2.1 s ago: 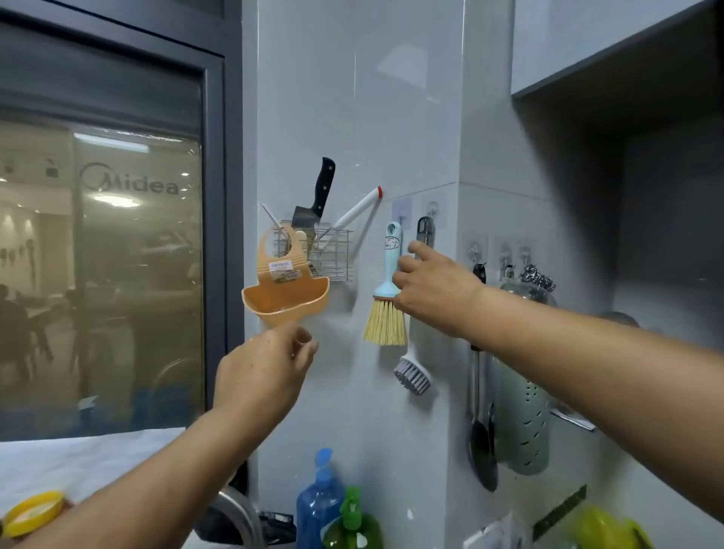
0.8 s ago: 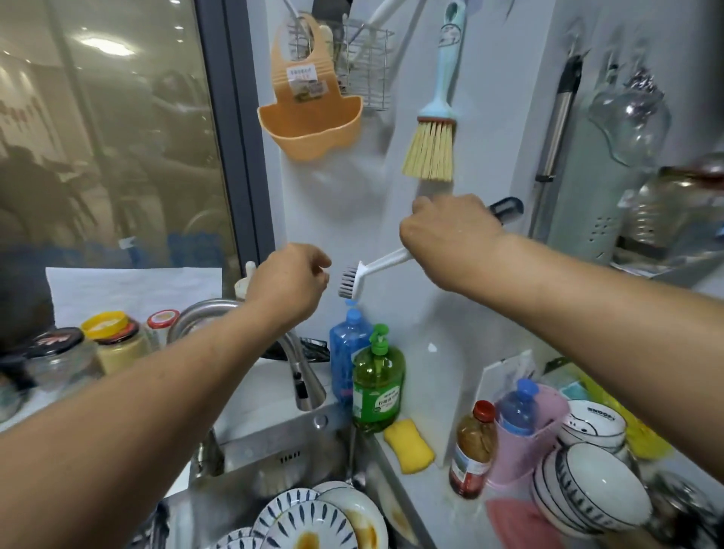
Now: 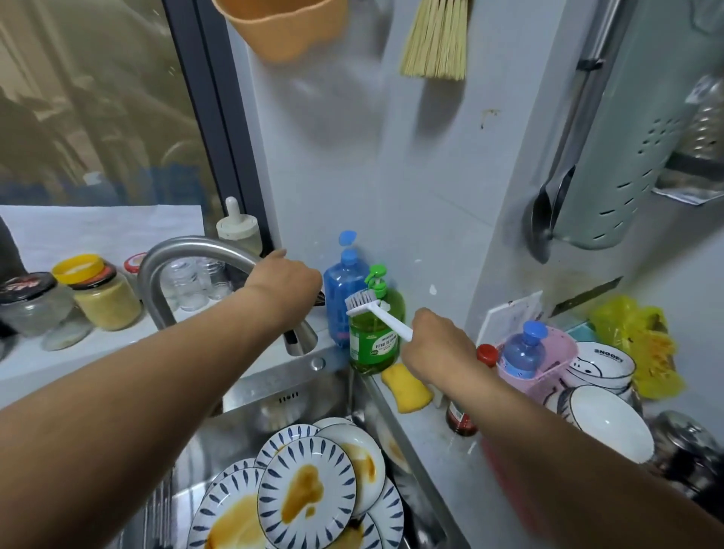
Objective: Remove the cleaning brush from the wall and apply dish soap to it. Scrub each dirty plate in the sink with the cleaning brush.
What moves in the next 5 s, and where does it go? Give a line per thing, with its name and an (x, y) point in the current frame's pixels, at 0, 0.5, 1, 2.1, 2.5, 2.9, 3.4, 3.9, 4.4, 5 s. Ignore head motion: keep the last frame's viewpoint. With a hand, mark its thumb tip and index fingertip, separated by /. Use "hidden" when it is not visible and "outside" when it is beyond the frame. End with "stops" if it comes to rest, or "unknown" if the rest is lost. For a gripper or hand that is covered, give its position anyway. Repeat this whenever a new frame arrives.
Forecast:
white dish brush with dark grip: (398, 327) (381, 343) (343, 357) (382, 343) (381, 339) (375, 333) (374, 341) (338, 394) (327, 449) (296, 466)
steel gooseneck faucet spout: (187, 246) (145, 270) (74, 273) (61, 261) stops
blue-patterned plate: (307, 494) (307, 494) (307, 494) (307, 494) (307, 494) (307, 494) (307, 494) (307, 494) (306, 493) (277, 466)
left hand: (296, 289)/(299, 297) (272, 334)/(266, 329) (70, 375)/(73, 379) (337, 286)/(375, 257) (335, 279)/(379, 264) (347, 284)/(377, 268) (288, 350)/(297, 329) (256, 516)/(257, 519) (271, 522)/(276, 524) (274, 529)/(273, 499)
right hand: (414, 345)/(417, 334) (395, 363)/(397, 347) (358, 380)/(365, 361) (385, 362)/(387, 363) (382, 357)/(383, 355) (377, 353)/(378, 349) (379, 364)/(377, 356) (343, 422)/(348, 412) (340, 458)/(333, 455) (339, 484)/(310, 454)

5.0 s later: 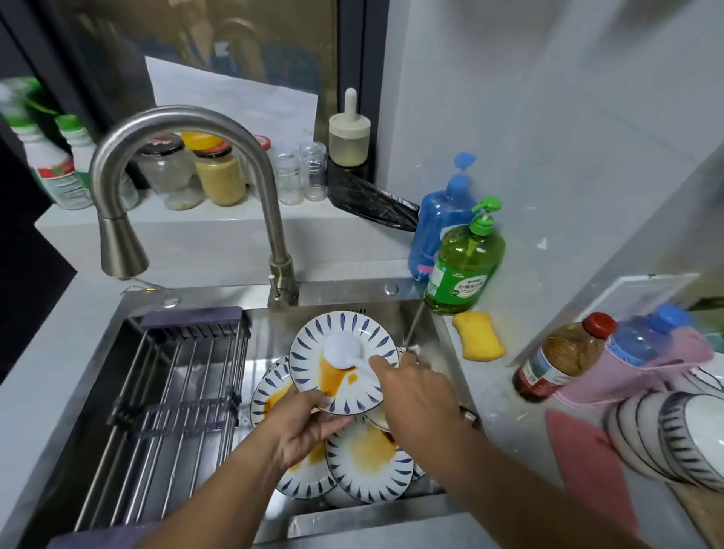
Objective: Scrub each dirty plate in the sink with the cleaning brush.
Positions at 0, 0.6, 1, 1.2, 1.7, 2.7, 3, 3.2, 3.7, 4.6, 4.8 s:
white dish brush with dark grip: (364, 367) (387, 380) (369, 370) (319, 387) (352, 404) (359, 419) (307, 379) (349, 355) (364, 377) (319, 405) (329, 358)
blue-patterned plate: (343, 362) (332, 382) (322, 385) (324, 390) (296, 374) (291, 391) (318, 399) (300, 392) (288, 379) (293, 371) (304, 383)
left hand: (331, 412)/(332, 389) (315, 437)/(321, 394) (304, 443)/(311, 398) (310, 449)/(318, 407) (285, 425)/(278, 392) (266, 398)/(277, 392) (293, 428)/(299, 405) (279, 411)/(282, 394) (256, 376)/(272, 375) (264, 373)/(288, 374) (269, 373)/(293, 374)
right hand: (401, 395)/(379, 361) (414, 389)/(389, 372) (391, 375)/(364, 364) (336, 390)/(315, 377) (380, 411)/(351, 405) (373, 413)/(350, 406) (351, 371)/(308, 356) (397, 359)/(349, 338) (400, 381)/(369, 373) (337, 408)/(315, 400) (375, 368)/(330, 347)

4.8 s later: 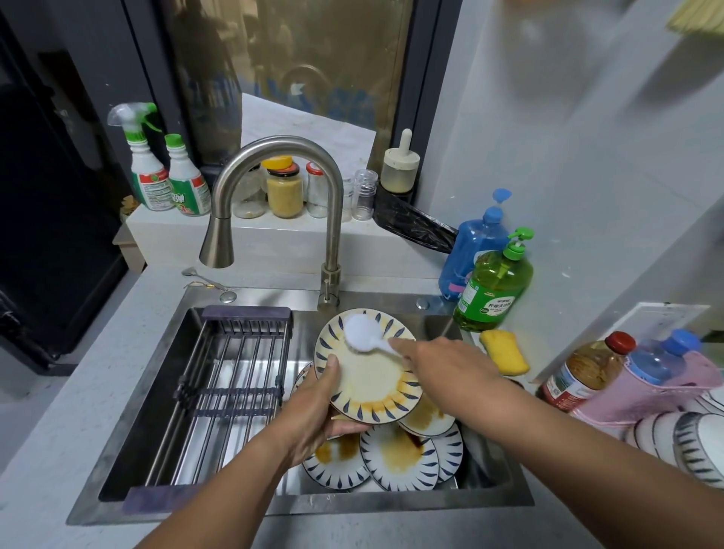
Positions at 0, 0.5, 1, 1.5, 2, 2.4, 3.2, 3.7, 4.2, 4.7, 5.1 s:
white dish brush with dark grip: (389, 348) (409, 402) (401, 345) (464, 350) (550, 338) (548, 342) (528, 357) (521, 377) (501, 376) (442, 355) (388, 382)
blue-patterned plate: (368, 366) (353, 358) (379, 384) (421, 386) (517, 443) (524, 454) (531, 463) stops
plain white dark-rimmed plate: (428, 415) (428, 415) (428, 415) (428, 415) (428, 415) (428, 415) (471, 377) (448, 377) (449, 369) (417, 347) (370, 350)
left hand: (337, 356)/(350, 363) (321, 346)/(330, 353) (354, 369)/(360, 374) (394, 364)/(408, 381) (492, 405)/(493, 411) (504, 413)/(505, 416) (409, 390)/(401, 397) (392, 414)/(388, 418) (390, 404)/(390, 398) (372, 397)/(367, 374) (350, 402)/(347, 369)
right hand: (430, 358)/(389, 339) (440, 405)/(409, 404) (439, 358)/(401, 333) (481, 353)/(460, 340) (563, 339)/(543, 326) (564, 343)/(543, 331) (546, 364)/(526, 349) (534, 380)/(517, 367) (515, 380)/(498, 366) (466, 371)/(443, 359) (409, 382)/(389, 370)

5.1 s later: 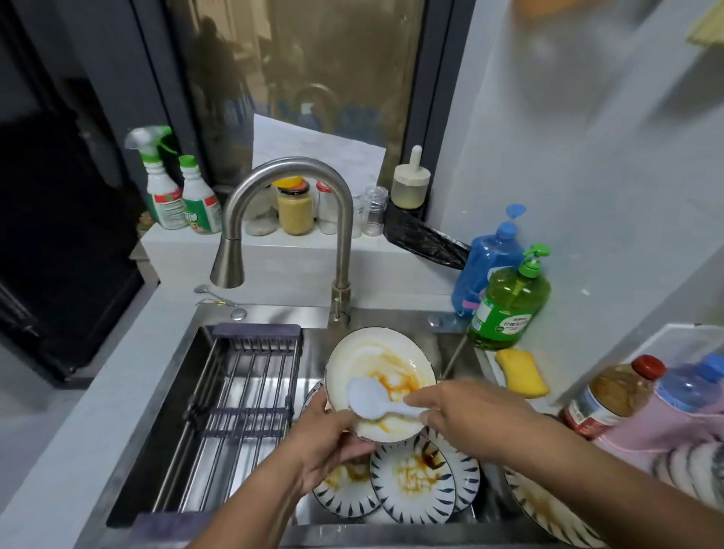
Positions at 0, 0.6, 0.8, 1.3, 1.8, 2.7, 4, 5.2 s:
white dish brush with dark grip: (399, 409) (404, 372) (412, 428) (395, 392) (380, 389) (386, 415) (380, 426) (390, 431)
plain white dark-rimmed plate: (380, 384) (367, 410) (349, 393) (362, 403) (374, 410) (370, 403) (372, 400) (363, 391)
left hand: (360, 428)/(357, 393) (338, 455)/(344, 408) (327, 430)/(325, 394) (329, 401)/(333, 395) (352, 413)/(351, 402) (331, 382)/(344, 389) (320, 376)/(356, 395) (322, 365)/(335, 375)
right hand: (422, 409)/(401, 395) (443, 379)/(403, 363) (437, 431)/(416, 430) (414, 400)/(392, 381) (398, 399)/(377, 379) (410, 422)/(383, 400) (395, 426)/(373, 408) (409, 436)/(383, 414)

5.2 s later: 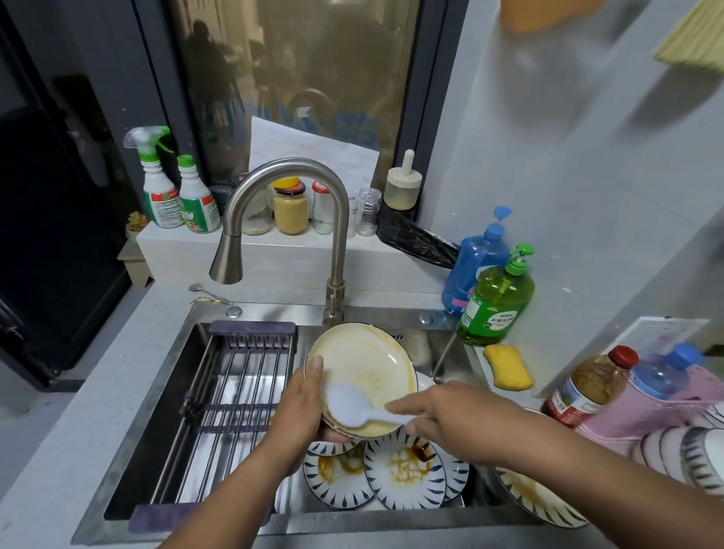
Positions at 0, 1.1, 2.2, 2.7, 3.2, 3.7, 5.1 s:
white dish brush with dark grip: (387, 417) (371, 389) (395, 360) (400, 380) (405, 415) (452, 332) (570, 381)
plain white dark-rimmed plate: (361, 379) (368, 387) (383, 392) (394, 401) (365, 377) (429, 391) (546, 465)
left hand: (321, 356)/(332, 367) (324, 360)/(347, 372) (334, 357)/(361, 360) (347, 365)/(377, 373) (324, 353)/(333, 360) (380, 358)/(391, 370) (508, 431)/(503, 428)
right hand: (405, 421)/(379, 401) (383, 393)/(366, 375) (417, 369)/(391, 349) (424, 381)/(394, 367) (426, 418)/(398, 401) (468, 336)/(447, 323) (584, 385)/(562, 365)

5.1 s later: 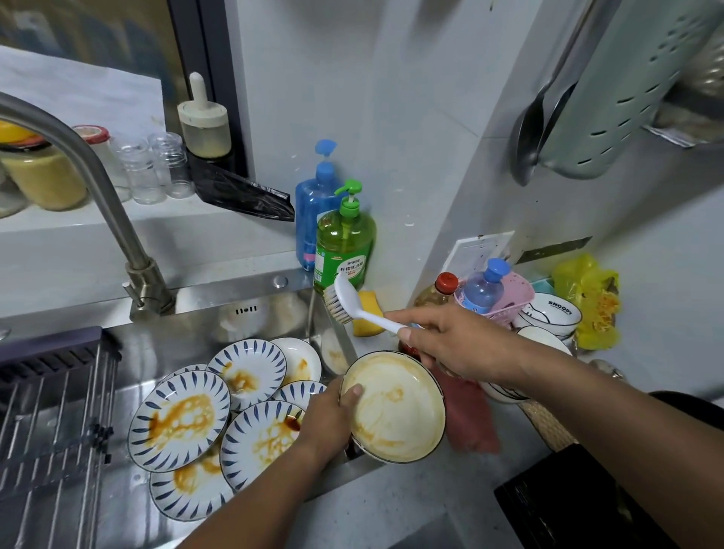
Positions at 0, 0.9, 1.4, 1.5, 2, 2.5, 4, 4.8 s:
white dish brush with dark grip: (388, 325) (351, 335) (298, 347) (291, 349) (261, 359) (232, 358) (173, 405) (174, 428)
blue-patterned plate: (179, 420) (179, 420) (186, 420) (186, 420) (193, 418) (215, 363) (181, 354) (194, 370)
left hand: (357, 384)/(358, 380) (293, 395)/(281, 393) (210, 452)/(197, 447) (205, 461)/(187, 459) (192, 456)/(191, 443) (184, 409)/(170, 391) (123, 432)/(110, 381) (139, 470)/(122, 400)
right hand: (399, 326)/(382, 310) (367, 337)/(347, 324) (313, 347)/(295, 338) (308, 350)/(289, 342) (275, 358)/(256, 354) (239, 357)/(227, 348) (191, 405)/(165, 390) (197, 428)/(164, 408)

